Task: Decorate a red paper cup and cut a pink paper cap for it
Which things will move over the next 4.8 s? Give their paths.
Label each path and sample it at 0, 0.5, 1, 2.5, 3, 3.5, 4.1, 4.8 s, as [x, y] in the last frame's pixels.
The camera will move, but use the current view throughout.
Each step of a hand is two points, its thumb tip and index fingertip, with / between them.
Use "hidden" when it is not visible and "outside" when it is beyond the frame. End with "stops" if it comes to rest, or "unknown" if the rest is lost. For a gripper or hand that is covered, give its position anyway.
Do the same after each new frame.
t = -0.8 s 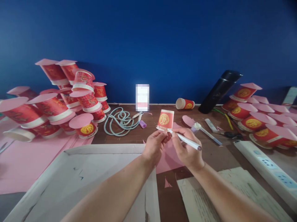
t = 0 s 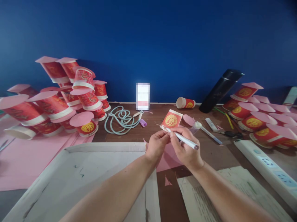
white marker pen: [183, 139] [184, 139] [186, 139] [188, 137] [188, 137] [188, 136] [184, 136] [176, 141]
left hand: [173, 133]/[174, 134] [170, 129]/[169, 133] [169, 129]/[167, 131] [166, 128]/[166, 129] [166, 128]/[166, 129] [163, 128]/[164, 129] [159, 127]/[161, 128] [165, 128]/[165, 129]
right hand: [173, 134]/[172, 131] [174, 133]/[173, 131] [175, 133]/[174, 131] [176, 132]/[176, 131] [176, 132]/[176, 131] [177, 132]/[176, 130] [176, 131]/[176, 124] [174, 138]/[167, 129]

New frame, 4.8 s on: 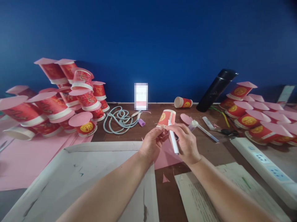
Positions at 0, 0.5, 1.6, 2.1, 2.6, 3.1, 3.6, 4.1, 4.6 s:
white marker pen: [173, 139] [183, 135] [184, 134] [187, 132] [185, 133] [185, 132] [186, 131] [185, 132] [177, 132]
right hand: [171, 136]/[164, 127] [171, 132]/[169, 127] [173, 130]/[170, 127] [175, 129]/[174, 127] [173, 130]/[172, 127] [174, 130]/[173, 128] [174, 129]/[174, 129] [174, 130]/[172, 127] [170, 131]/[170, 126]

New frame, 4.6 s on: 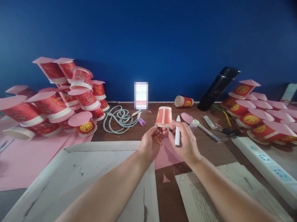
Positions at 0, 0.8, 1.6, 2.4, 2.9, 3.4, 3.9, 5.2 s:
white marker pen: [178, 132] [176, 133] [185, 136] [183, 136] [184, 135] [187, 133] stops
left hand: [157, 126]/[160, 125] [166, 127]/[166, 127] [164, 126]/[162, 127] [166, 127]/[165, 128] [166, 127]/[167, 127] [166, 126]/[166, 127] [165, 126]/[164, 127] [164, 128]/[163, 128]
right hand: [170, 131]/[170, 126] [171, 134]/[167, 127] [172, 131]/[171, 128] [172, 131]/[171, 129] [173, 131]/[171, 128] [174, 130]/[172, 128] [174, 129]/[173, 128] [176, 128]/[176, 128]

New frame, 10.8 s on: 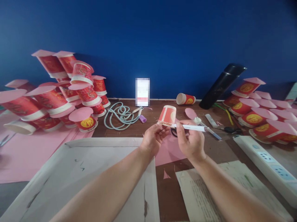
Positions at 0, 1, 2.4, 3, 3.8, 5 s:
white marker pen: [190, 128] [189, 129] [178, 131] [186, 134] stops
right hand: [178, 125]/[177, 125] [177, 125]/[175, 124] [173, 129]/[170, 126] [177, 128]/[174, 117] [174, 128]/[172, 125] [174, 128]/[174, 126]

